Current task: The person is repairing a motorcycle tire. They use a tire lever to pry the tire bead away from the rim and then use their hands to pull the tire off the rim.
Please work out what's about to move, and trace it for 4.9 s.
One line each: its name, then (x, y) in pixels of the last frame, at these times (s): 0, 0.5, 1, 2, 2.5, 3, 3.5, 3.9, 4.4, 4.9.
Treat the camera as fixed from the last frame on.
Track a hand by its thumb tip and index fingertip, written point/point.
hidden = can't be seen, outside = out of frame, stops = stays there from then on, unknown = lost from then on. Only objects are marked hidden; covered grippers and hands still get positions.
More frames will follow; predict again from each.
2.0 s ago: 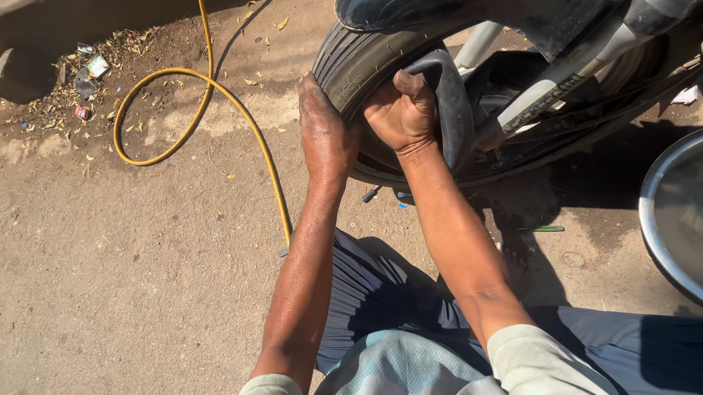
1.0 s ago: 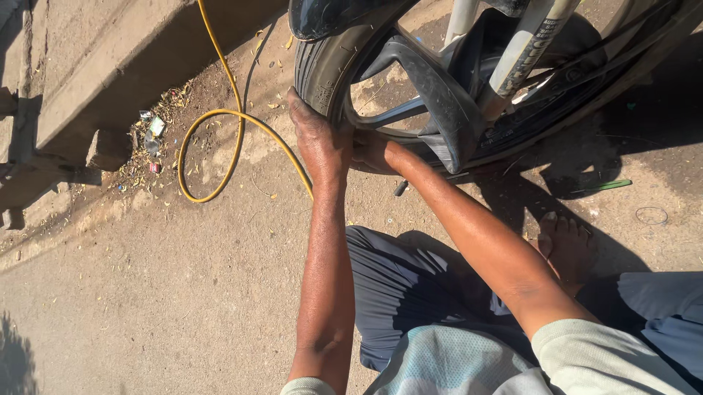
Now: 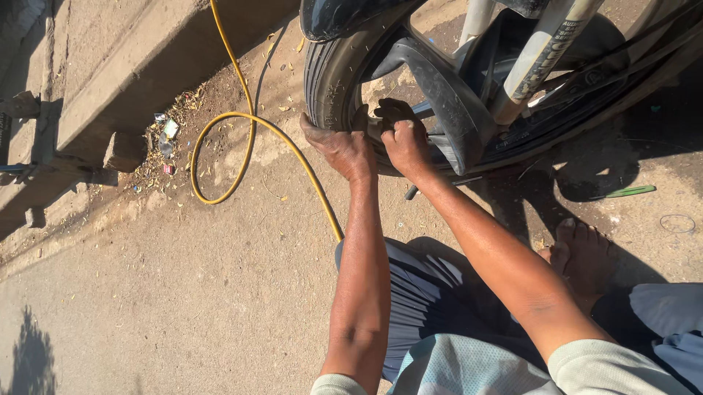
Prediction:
motorcycle front wheel with black tire: (333, 82) (337, 84) (343, 89) (335, 85) (324, 90) (324, 91) (322, 97) stops
left hand: (358, 115)/(298, 114) (356, 143)/(311, 112) (362, 147)/(313, 116) (355, 143)/(308, 117) (347, 145)/(304, 115) (348, 146)/(302, 121) (350, 147)/(305, 121) (351, 151)/(303, 124) stops
right hand: (386, 129)/(380, 110) (358, 129)/(369, 116) (363, 138)/(371, 105) (403, 110)/(361, 131) (374, 107)/(361, 123) (367, 141)/(371, 107) (344, 130)/(356, 110) (347, 138)/(357, 112) (350, 140)/(360, 108) (351, 127)/(361, 119)

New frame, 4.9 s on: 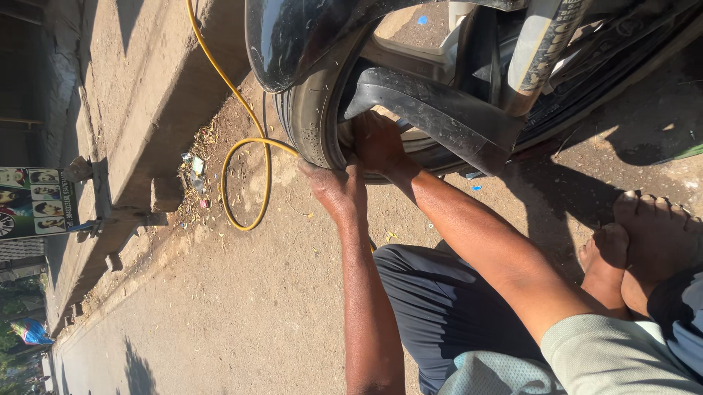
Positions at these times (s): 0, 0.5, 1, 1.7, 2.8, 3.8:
motorcycle front wheel with black tire: (311, 121) (312, 118) (316, 109) (306, 105) (315, 114) (317, 112)
left hand: (354, 166)/(299, 153) (354, 163)/(302, 146) (356, 156)/(300, 144) (351, 153)/(295, 139) (355, 163)/(300, 148) (355, 160)/(302, 142)
right hand: (349, 138)/(357, 127) (345, 159)/(352, 117) (356, 152)/(358, 116) (370, 179)/(360, 151) (345, 125)/(351, 113) (352, 125)/(360, 102)

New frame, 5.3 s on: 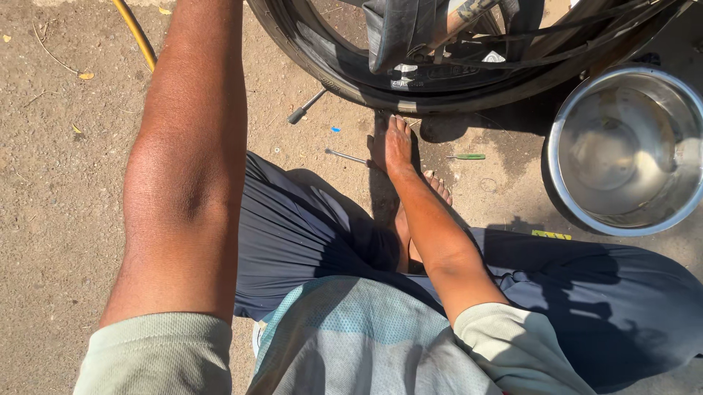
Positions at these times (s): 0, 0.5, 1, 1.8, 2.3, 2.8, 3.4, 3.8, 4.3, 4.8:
right hand: (374, 129)/(382, 109) (354, 135)/(363, 119) (340, 109)/(340, 100) (308, 3)/(300, 4) (304, 17)/(294, 11) (331, 12)/(321, 8) (335, 23)/(333, 10) (330, 24)/(321, 11) (299, 14)/(295, 14) (335, 21)/(326, 15)

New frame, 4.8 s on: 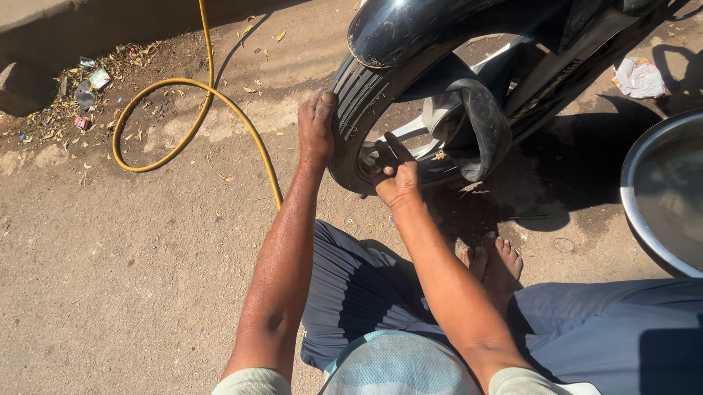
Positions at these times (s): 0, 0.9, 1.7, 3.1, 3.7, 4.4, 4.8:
motorcycle front wheel with black tire: (354, 110) (351, 108) (348, 107) (344, 127) (342, 117) (340, 124) (338, 114)
left hand: (329, 86)/(338, 94) (323, 83)/(334, 102) (314, 66)/(326, 91) (307, 77)/(321, 76) (307, 81)/(321, 104) (313, 148)/(321, 126) (331, 152)/(314, 138)
right hand: (392, 125)/(385, 123) (388, 133)/(382, 123) (422, 180)/(415, 178) (411, 174)/(410, 157) (364, 185)/(372, 175) (438, 191)/(445, 162) (427, 197)/(436, 182)

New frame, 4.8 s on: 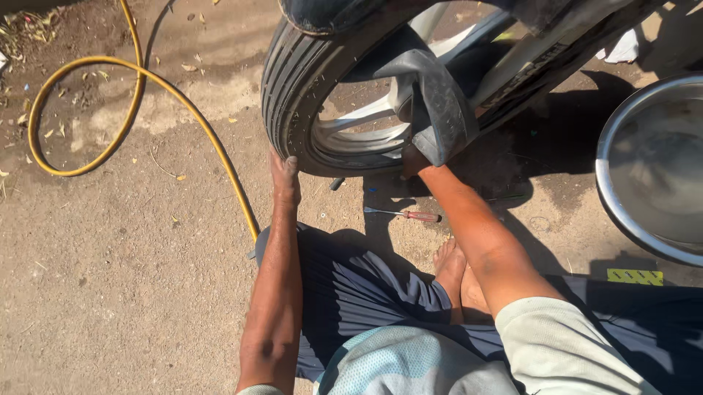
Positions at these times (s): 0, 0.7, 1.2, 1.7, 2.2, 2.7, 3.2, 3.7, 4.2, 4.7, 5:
motorcycle front wheel with black tire: (294, 93) (301, 62) (283, 69) (273, 70) (277, 71) (281, 95) (285, 102) (292, 103) (290, 102) (270, 52) (274, 29)
black rubber inner tube: (439, 101) (439, 101) (453, 16) (465, 32) (433, 63) hidden hidden hidden hidden hidden hidden
left hand: (291, 143)/(269, 123) (348, 41)/outside (428, 27)/(427, 42) (454, 62)/(431, 62) (509, 81)/(457, 94) (343, 144)/(281, 149) (329, 148)/(279, 149) (317, 145)/(287, 144) (305, 139)/(292, 121) (284, 71)/(259, 48) (310, 34)/outside
right hand: (399, 176)/(407, 158) (361, 152)/(371, 155) (469, 88)/(476, 89) (473, 89)/(481, 89) (478, 136)/(484, 120) (396, 143)/(397, 123) (399, 160)/(394, 151) (359, 171)/(349, 155) (371, 170)/(369, 152) (337, 167)/(352, 165) (320, 138)/(337, 140)

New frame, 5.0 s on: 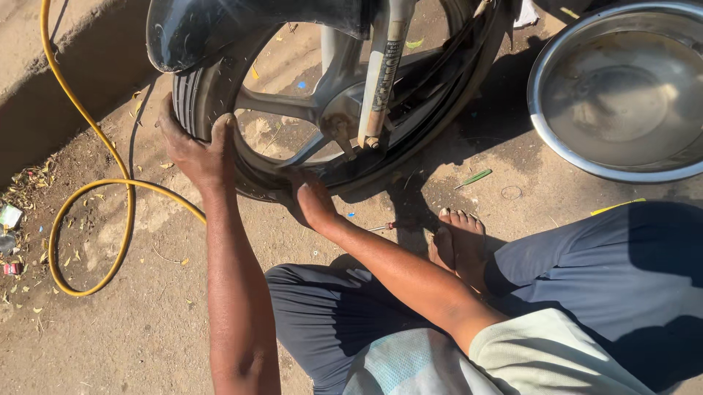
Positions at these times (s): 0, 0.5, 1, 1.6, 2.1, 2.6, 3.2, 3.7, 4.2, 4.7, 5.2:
motorcycle front wheel with black tire: (207, 115) (211, 112) (228, 145) (235, 152) (236, 154) (230, 143) (245, 147) (226, 124) (224, 144) (234, 147) (235, 157)
left hand: (232, 110)/(164, 94) (241, 130)/(183, 132) (265, 158)/(204, 165) (279, 183)/(230, 187) (281, 190)/(235, 199) (252, 164)/(220, 165) (245, 191)/(243, 173) (221, 104)/(182, 96) (266, 164)/(234, 178) (408, 185)/(382, 163) (406, 202)/(379, 171)
right hand: (284, 188)/(301, 184) (382, 148)/(386, 149) (365, 175)/(374, 164) (340, 190)/(349, 185) (331, 195)/(335, 186) (280, 187)/(281, 167) (363, 192)/(369, 175) (277, 206)/(304, 207) (369, 169)/(378, 143) (402, 149)/(403, 125) (400, 153)/(412, 136)

